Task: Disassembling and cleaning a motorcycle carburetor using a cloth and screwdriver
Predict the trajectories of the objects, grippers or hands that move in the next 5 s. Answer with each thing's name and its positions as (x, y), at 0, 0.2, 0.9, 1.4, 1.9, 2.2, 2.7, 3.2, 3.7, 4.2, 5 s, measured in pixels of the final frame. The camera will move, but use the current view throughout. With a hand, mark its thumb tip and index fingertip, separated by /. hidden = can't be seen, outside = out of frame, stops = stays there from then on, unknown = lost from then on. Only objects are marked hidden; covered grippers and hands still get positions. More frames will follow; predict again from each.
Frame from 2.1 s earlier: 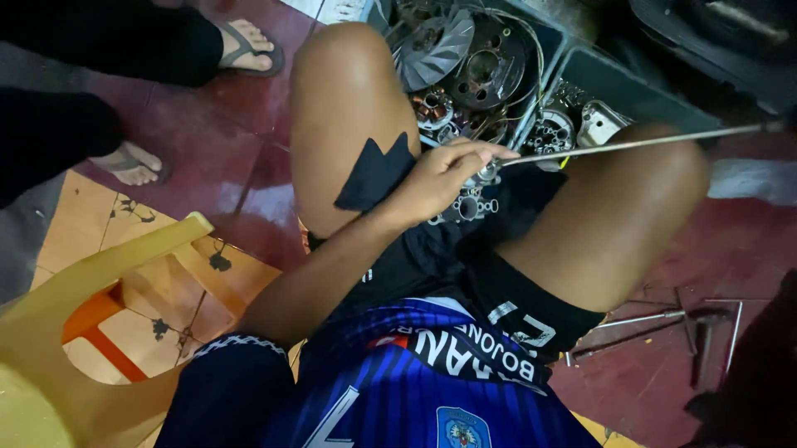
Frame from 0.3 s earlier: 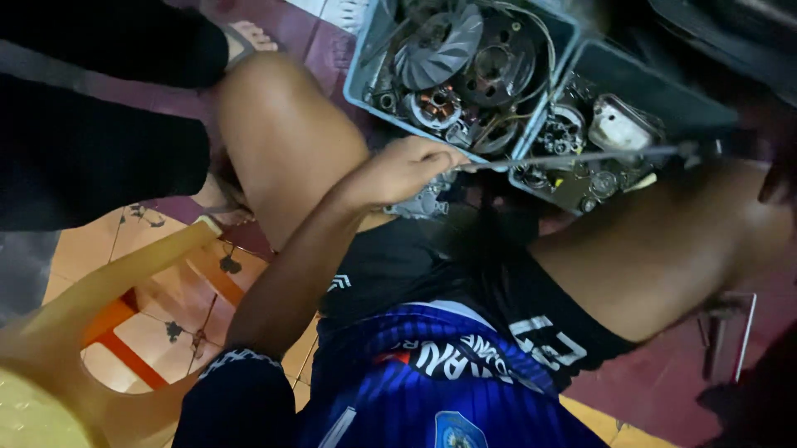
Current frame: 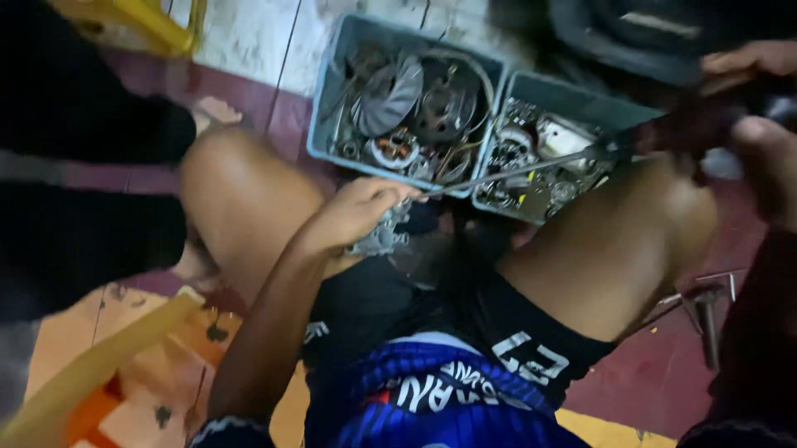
silver metal carburetor: (385, 228) (380, 221) (404, 198) (408, 201) (413, 205) (415, 206) (421, 201) (425, 202) (423, 203) stops
long screwdriver with dark red handle: (610, 147) (617, 145) (664, 164) (679, 179) (691, 186) (699, 192) (706, 184) (691, 187) (680, 164) (641, 166) (682, 168)
left hand: (402, 190)/(423, 195) (398, 183)/(419, 188) (436, 157)/(454, 176) (434, 163)/(456, 182) (453, 164)/(464, 184) (448, 165)/(462, 185) (457, 159)/(473, 184) (457, 161)/(467, 180) (450, 164)/(466, 177) (448, 163)/(469, 179) (452, 165)/(461, 183)
right hand: (740, 123)/(734, 69) (758, 120)/(750, 85) (788, 178)/(793, 162) (792, 200)/outside outside outside outside (796, 202)/outside outside (764, 159)/(710, 152) (796, 176)/outside

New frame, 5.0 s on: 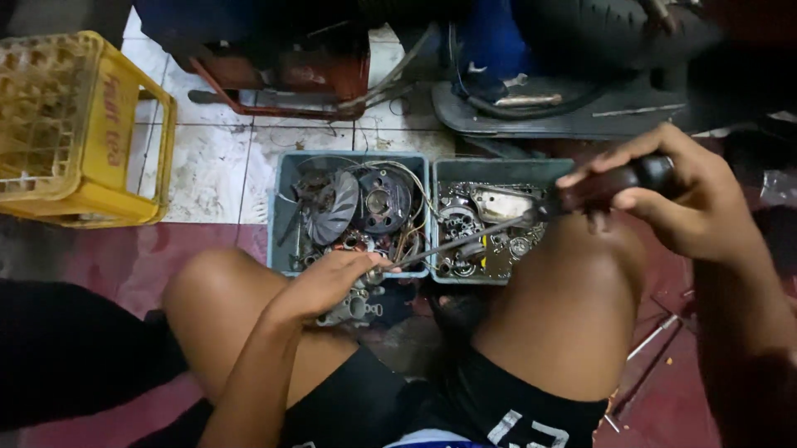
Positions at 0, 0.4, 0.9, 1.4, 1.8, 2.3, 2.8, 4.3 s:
silver metal carburetor: (356, 300) (315, 302) (298, 314) (294, 317) (266, 329) (319, 257) (344, 251) (348, 258)
long screwdriver with dark red handle: (538, 213) (476, 217) (448, 225) (444, 226) (414, 227) (447, 173) (458, 179) (465, 179)
left hand: (375, 256)/(394, 268) (334, 257)/(357, 267) (313, 268)/(335, 277) (308, 271)/(333, 280) (281, 277)/(306, 281) (335, 218)/(349, 231) (355, 213)/(376, 226) (363, 228)/(377, 239)
right hand: (617, 198)/(604, 163) (536, 206)/(556, 168) (510, 206)/(502, 172) (507, 201)/(502, 179) (486, 193)/(468, 151) (505, 160)/(495, 140) (513, 167)/(497, 155) (523, 151)/(516, 137)

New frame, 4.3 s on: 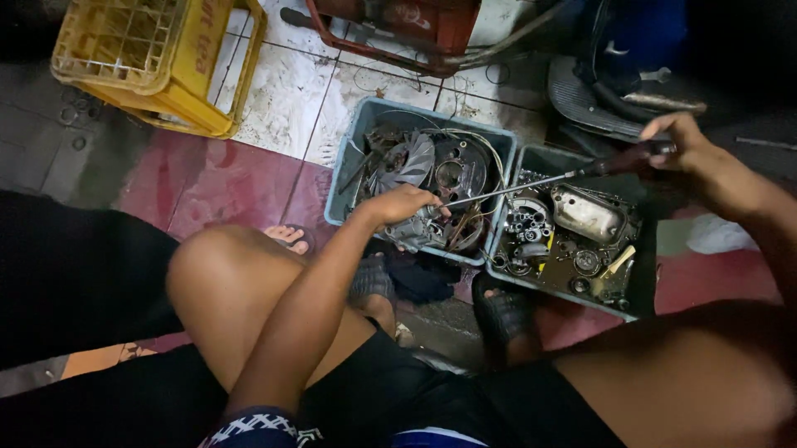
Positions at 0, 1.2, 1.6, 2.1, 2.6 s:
right hand: (653, 161)/(649, 142) (664, 128)/(640, 115) (663, 134)/(662, 154) (664, 134)/(638, 136) (681, 118)/(660, 126)

